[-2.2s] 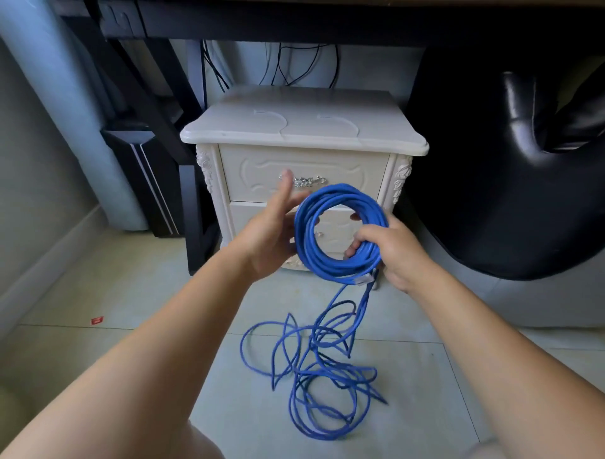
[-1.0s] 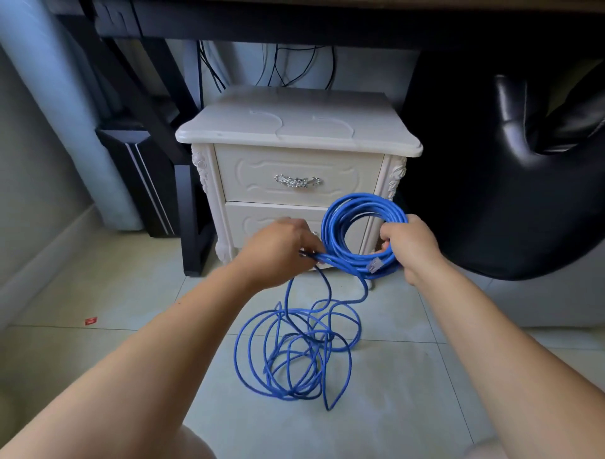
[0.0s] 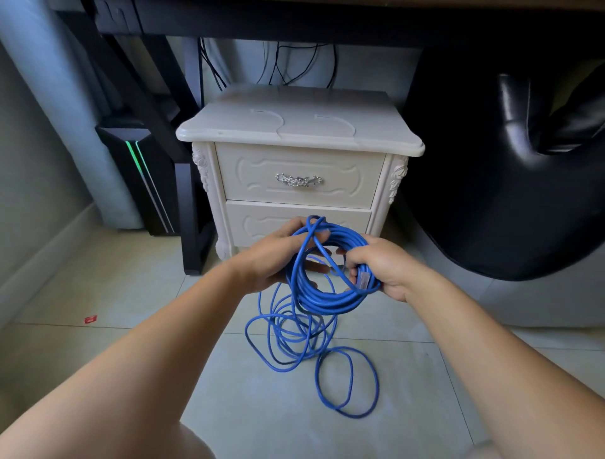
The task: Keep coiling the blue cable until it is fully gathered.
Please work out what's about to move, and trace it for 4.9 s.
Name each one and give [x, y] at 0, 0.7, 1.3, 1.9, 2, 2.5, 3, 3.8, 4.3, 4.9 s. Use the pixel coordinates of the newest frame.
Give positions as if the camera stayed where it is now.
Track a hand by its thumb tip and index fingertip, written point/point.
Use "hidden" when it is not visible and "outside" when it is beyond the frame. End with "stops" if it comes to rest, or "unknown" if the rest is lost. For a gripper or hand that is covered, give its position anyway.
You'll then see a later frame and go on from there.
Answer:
blue ethernet cable: [326, 301] [314, 267] [298, 270] [288, 261] [291, 260] [269, 246] [302, 262] [317, 266] [315, 273] [285, 250]
left hand: [332, 241]/[328, 233] [303, 217]/[316, 191] [285, 215]/[292, 195] [287, 220]/[308, 199] [288, 217]/[311, 196] [245, 199]/[233, 179] [297, 219]/[296, 185] [312, 220]/[309, 194] [304, 230]/[301, 221] [261, 208]/[256, 203]
right hand: [351, 266]/[339, 255] [345, 223]/[339, 230] [366, 199]/[356, 201] [348, 234]/[329, 200] [336, 244]/[319, 214] [334, 221]/[342, 265] [301, 244]/[340, 184] [327, 234]/[335, 223] [321, 237]/[321, 212] [317, 221]/[334, 248]

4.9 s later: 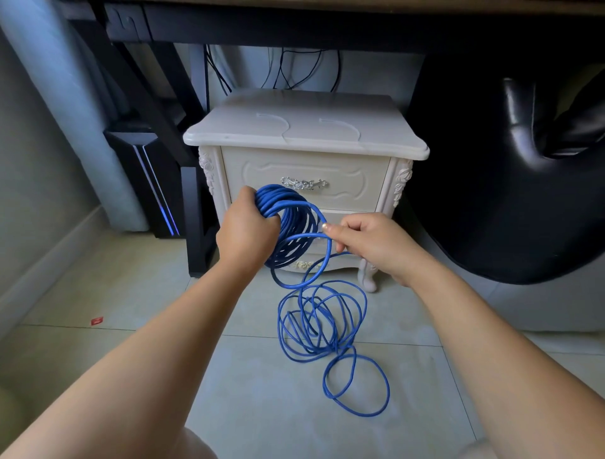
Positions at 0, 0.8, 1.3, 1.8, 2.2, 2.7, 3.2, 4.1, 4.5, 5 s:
blue ethernet cable: [291, 254] [307, 286] [315, 288] [335, 288] [355, 252] [333, 294] [318, 288] [319, 269] [338, 261] [336, 288]
left hand: [268, 212]/[262, 207] [290, 237]/[290, 230] [312, 244]/[310, 233] [315, 238]/[321, 218] [310, 254]/[298, 280] [329, 244]/[332, 190] [304, 224]/[306, 220] [297, 209]/[301, 207] [340, 247]/[324, 215] [335, 254]/[331, 199]
right hand: [323, 225]/[341, 251] [333, 216]/[349, 225] [322, 256]/[327, 247] [358, 246]/[355, 238] [377, 224]/[380, 212] [341, 248]/[334, 236] [333, 238]/[327, 217] [320, 231]/[329, 220] [360, 233]/[362, 215] [348, 243]/[337, 221]

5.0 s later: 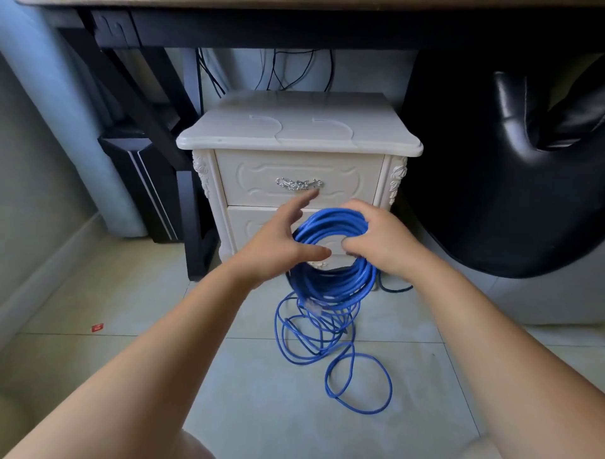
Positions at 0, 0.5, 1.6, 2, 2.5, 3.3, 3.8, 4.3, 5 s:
blue ethernet cable: [331, 288] [320, 267] [321, 279] [316, 284] [314, 269] [318, 290] [310, 273] [328, 265] [323, 288]
left hand: [329, 254]/[324, 198] [307, 209]/[305, 210] [313, 243]/[313, 200] [307, 227]/[307, 223] [296, 225]/[293, 226] [312, 249]/[308, 243] [297, 220]/[293, 218] [319, 222]/[322, 228] [323, 238]/[316, 230]
right hand: [342, 243]/[331, 221] [324, 222]/[328, 216] [336, 247]/[320, 209] [315, 234]/[317, 201] [317, 241]/[324, 228] [324, 258]/[314, 236] [318, 244]/[326, 220] [334, 237]/[341, 228] [333, 245]/[326, 216]

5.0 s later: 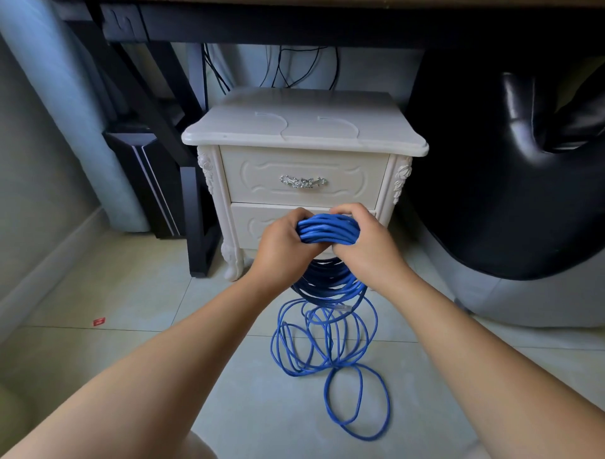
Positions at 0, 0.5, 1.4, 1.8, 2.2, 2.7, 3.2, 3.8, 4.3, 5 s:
blue ethernet cable: [327, 286] [311, 259] [330, 288] [324, 272] [326, 266] [332, 281] [324, 265] [328, 263] [320, 287] [313, 263]
left hand: [329, 235]/[321, 228] [296, 210]/[285, 219] [320, 254]/[321, 225] [308, 223]/[301, 215] [317, 224]/[308, 216] [338, 263]/[321, 201] [310, 206]/[305, 202] [313, 219]/[309, 221] [321, 246]/[321, 199] [300, 208]/[292, 206]
right hand: [337, 243]/[331, 214] [339, 205]/[324, 207] [339, 248]/[321, 230] [328, 237]/[332, 219] [331, 241]/[336, 222] [346, 246]/[339, 224] [329, 229]/[336, 208] [338, 240]/[342, 217] [336, 250]/[319, 229] [330, 212]/[326, 211]

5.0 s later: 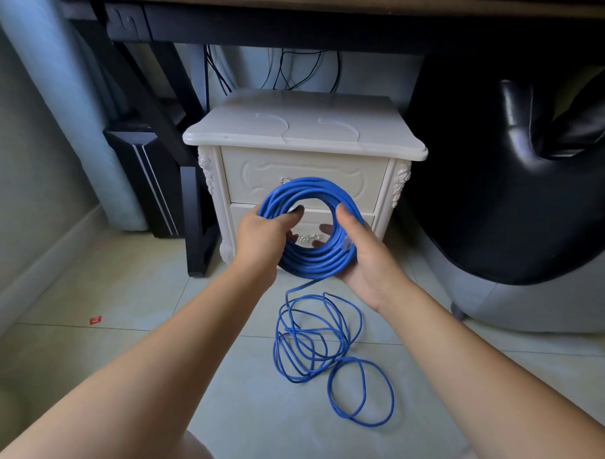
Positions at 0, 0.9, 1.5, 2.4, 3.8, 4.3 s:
blue ethernet cable: [312, 265] [319, 288] [319, 267] [331, 272] [325, 239] [332, 267]
left hand: [300, 210]/[292, 207] [321, 249]/[322, 211] [306, 212]/[297, 208] [322, 239]/[318, 194] [303, 189]/[302, 190] [328, 229]/[316, 215]
right hand: [330, 214]/[325, 214] [336, 248]/[316, 218] [322, 230]/[331, 218] [344, 244]/[338, 221] [328, 207]/[338, 200] [344, 241]/[353, 227]

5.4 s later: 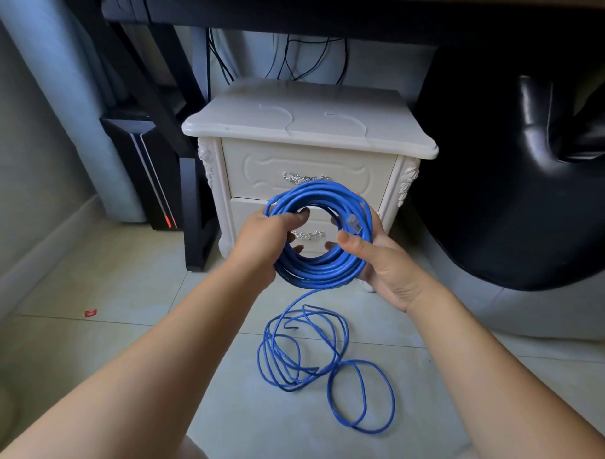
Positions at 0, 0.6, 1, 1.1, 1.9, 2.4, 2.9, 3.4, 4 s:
blue ethernet cable: [318, 274] [335, 272] [330, 285] [322, 286] [314, 266] [334, 261] [322, 283] [322, 264] [332, 261]
left hand: [306, 214]/[301, 213] [332, 231]/[322, 225] [320, 268]/[325, 200] [315, 266]/[328, 212] [295, 237]/[293, 217] [325, 243]/[323, 227] [322, 247]/[330, 210] [308, 207]/[303, 201] [323, 219]/[319, 222]
right hand: [326, 242]/[339, 200] [350, 242]/[354, 228] [340, 253]/[331, 236] [336, 255]/[321, 230] [320, 250]/[331, 232] [341, 238]/[349, 218] [341, 254]/[323, 225] [333, 234]/[341, 218] [349, 236]/[354, 212]

